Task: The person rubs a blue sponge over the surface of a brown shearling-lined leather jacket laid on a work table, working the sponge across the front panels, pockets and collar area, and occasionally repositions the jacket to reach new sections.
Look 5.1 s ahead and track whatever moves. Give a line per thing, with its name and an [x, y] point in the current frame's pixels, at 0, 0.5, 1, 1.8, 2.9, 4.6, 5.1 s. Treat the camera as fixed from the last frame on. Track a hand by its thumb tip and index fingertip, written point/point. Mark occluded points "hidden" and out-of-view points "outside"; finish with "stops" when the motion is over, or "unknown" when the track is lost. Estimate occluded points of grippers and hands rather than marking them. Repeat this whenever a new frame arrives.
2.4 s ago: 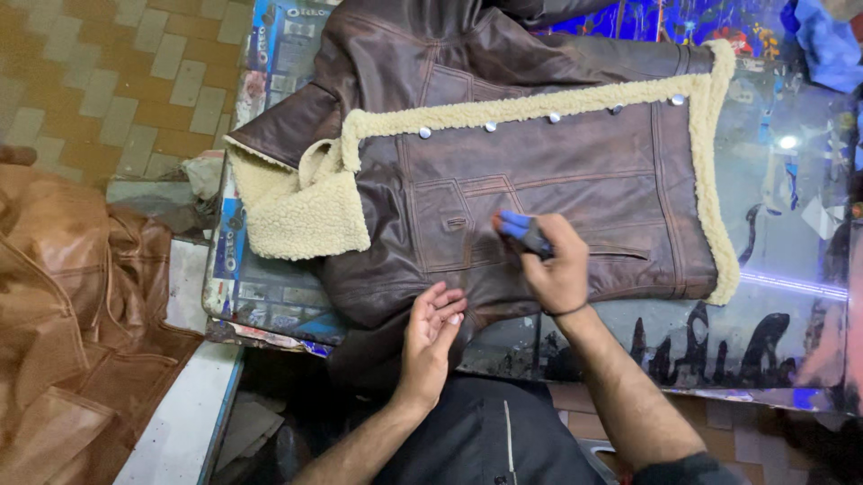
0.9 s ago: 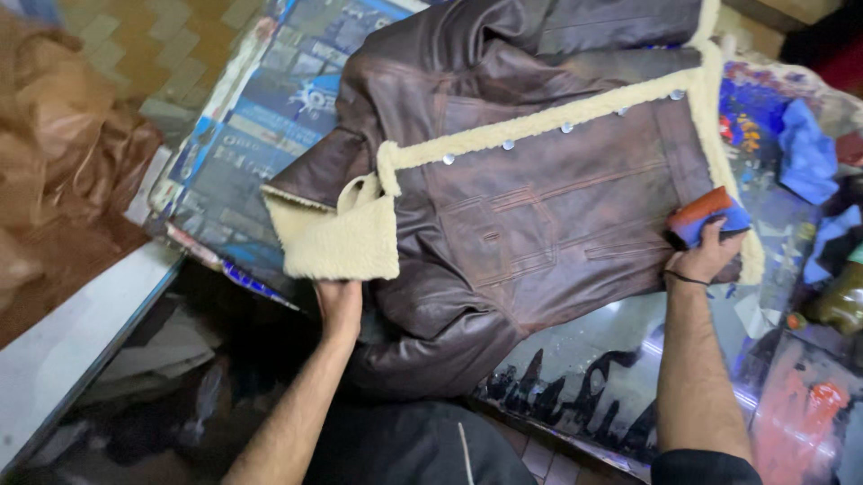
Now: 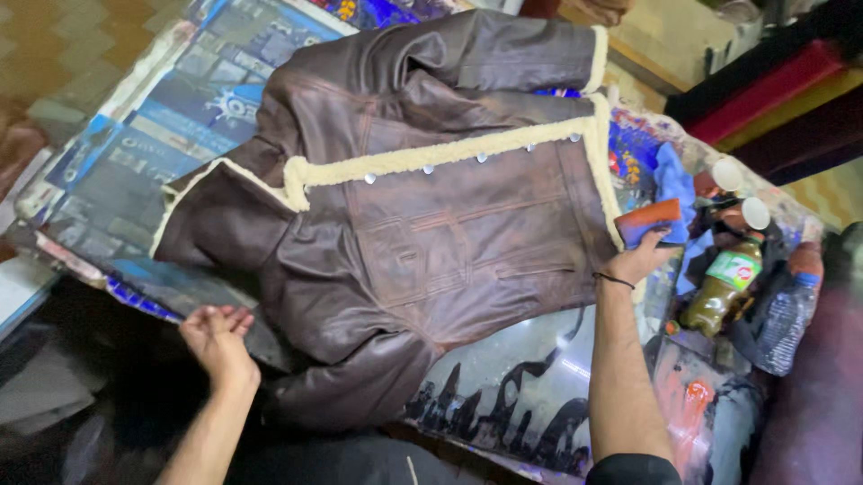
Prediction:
brown shearling-lined leather jacket: [418, 209] [413, 207] [424, 202] [419, 202] [459, 222] [434, 227] [440, 215]
blue sponge with orange stain: [651, 225] [637, 175] [688, 166] [619, 183] outside [674, 421] [698, 445]
left hand: [208, 288]/[207, 289] [239, 240]/[229, 231] [206, 157]/[120, 138] [295, 309]/[226, 274] unknown
right hand: [670, 215]/[680, 206] [650, 161]/[684, 176] [687, 154]/[715, 164] [636, 165]/[672, 174] [693, 482]/[717, 484] [691, 429]/[702, 421] [697, 435]/[712, 430]

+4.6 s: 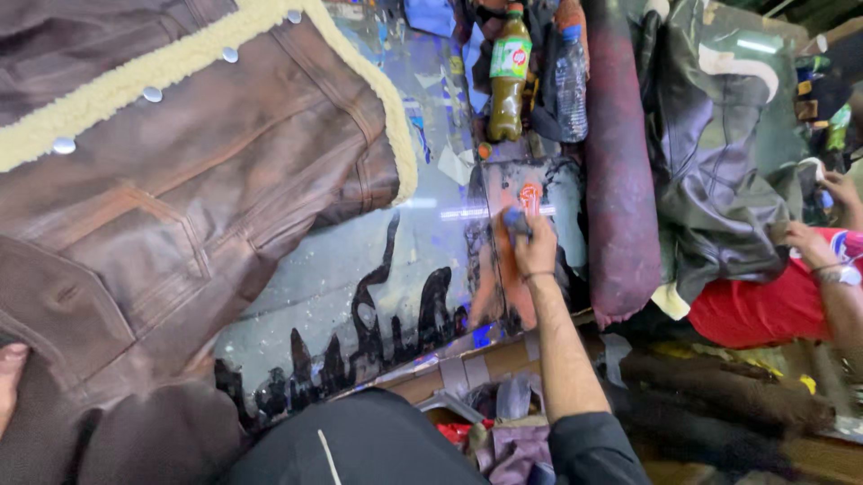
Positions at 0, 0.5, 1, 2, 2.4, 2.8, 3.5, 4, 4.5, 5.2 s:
brown shearling-lined leather jacket: [148, 189] [109, 181] [65, 172] [24, 205] [121, 184] [98, 200] [107, 197] [74, 228] [44, 241] [63, 236]
blue sponge with orange stain: [515, 225] [538, 232] [539, 203] [347, 289] [144, 276] [76, 325] [200, 291] [103, 383] outside outside
left hand: [37, 330]/[32, 364] [31, 325]/outside [33, 326]/outside outside outside outside outside/[42, 193] outside/[25, 193] outside/[23, 192] outside/[37, 194]
right hand: [529, 223]/[534, 211] [535, 225]/[544, 213] [529, 207]/[546, 199] [358, 301]/[341, 274] [148, 272]/[152, 248] [64, 324]/[76, 305] [204, 296]/[219, 265] [106, 379]/[132, 359] outside outside

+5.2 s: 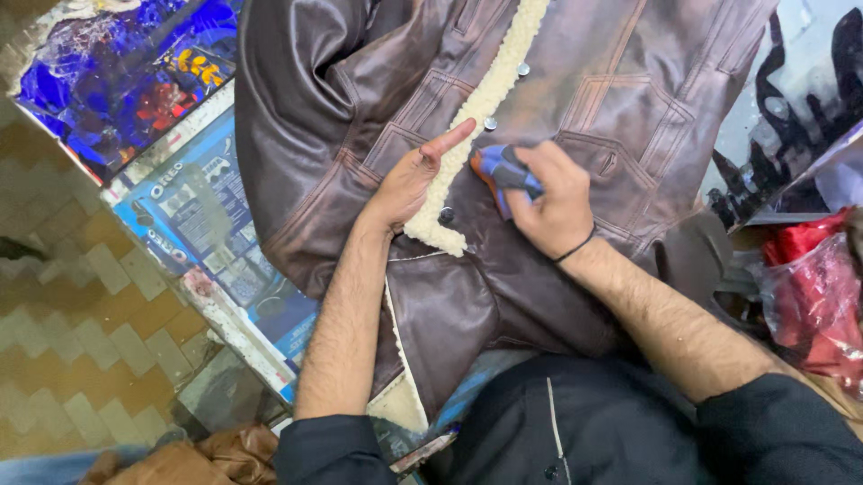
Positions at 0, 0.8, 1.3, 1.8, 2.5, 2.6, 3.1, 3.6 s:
blue sponge with orange stain: [504, 175] [545, 155] [480, 222] [540, 196] [524, 244] [517, 246] [517, 238] [648, 196]
left hand: [428, 150]/[472, 128] [456, 152]/[475, 124] [436, 211]/[437, 175] [460, 237]/[437, 200] [457, 246]/[442, 208] [456, 246]/[441, 206] [458, 236]/[441, 192] [560, 289]/[503, 238]
right hand: [500, 198]/[496, 168] [538, 166]/[538, 141] [497, 232]/[484, 202] [539, 199]/[546, 178] [531, 256]/[527, 231] [513, 254]/[511, 230] [531, 233]/[525, 206] [643, 195]/[653, 176]

